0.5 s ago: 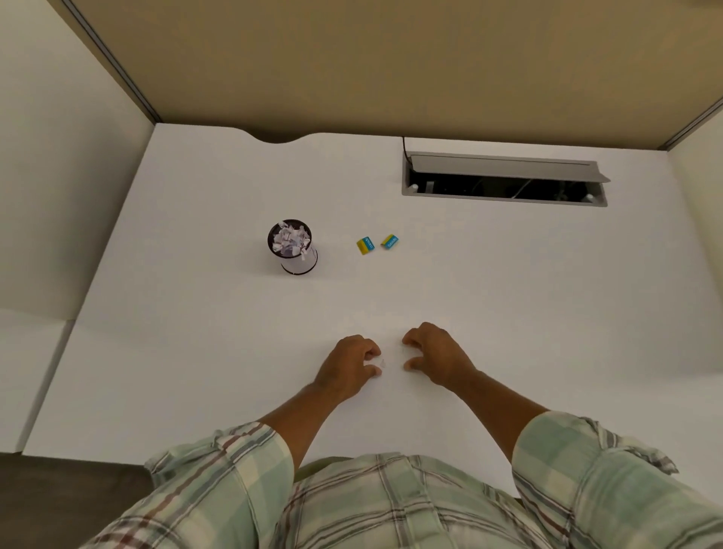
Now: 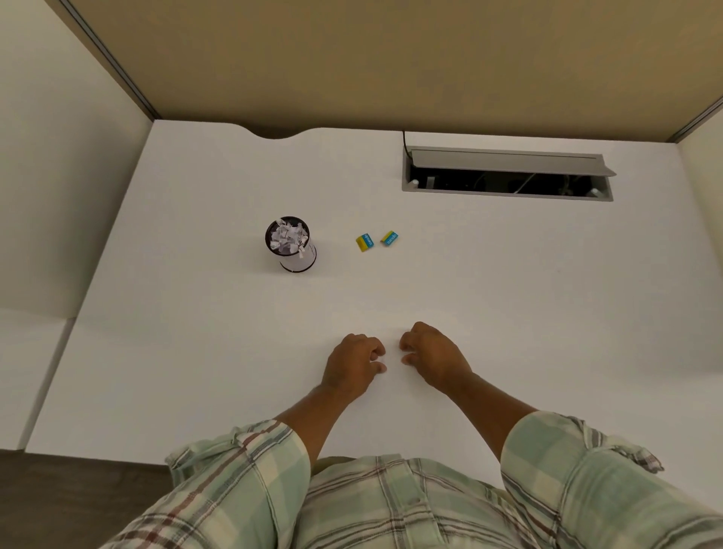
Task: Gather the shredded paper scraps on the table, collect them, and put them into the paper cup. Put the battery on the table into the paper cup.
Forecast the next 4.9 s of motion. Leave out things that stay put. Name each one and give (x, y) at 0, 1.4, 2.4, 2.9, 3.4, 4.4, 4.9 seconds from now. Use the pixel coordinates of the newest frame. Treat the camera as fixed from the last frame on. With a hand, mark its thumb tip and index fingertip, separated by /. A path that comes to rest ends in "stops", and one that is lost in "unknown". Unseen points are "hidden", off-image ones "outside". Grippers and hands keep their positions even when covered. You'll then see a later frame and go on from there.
blue and yellow battery: (365, 241) (365, 241) (365, 241) (365, 237) (365, 251) (272, 220) (275, 224)
blue and yellow battery: (390, 238) (390, 238) (390, 238) (387, 240) (393, 250) (288, 225) (291, 227)
white paper scrap: (378, 360) (273, 233) hidden hidden hidden hidden hidden
left hand: (385, 364)/(382, 351) (269, 237)/(273, 236) (346, 238)/(348, 236) (369, 240)/(359, 232) (360, 256)/(359, 250) (264, 219)/(267, 217) (274, 235)/(265, 229)
right hand: (407, 357)/(405, 349) (300, 235)/(297, 234) (374, 216)/(373, 220) (388, 230)/(397, 224) (394, 250)/(399, 245) (295, 217)/(294, 223) (296, 237)/(296, 242)

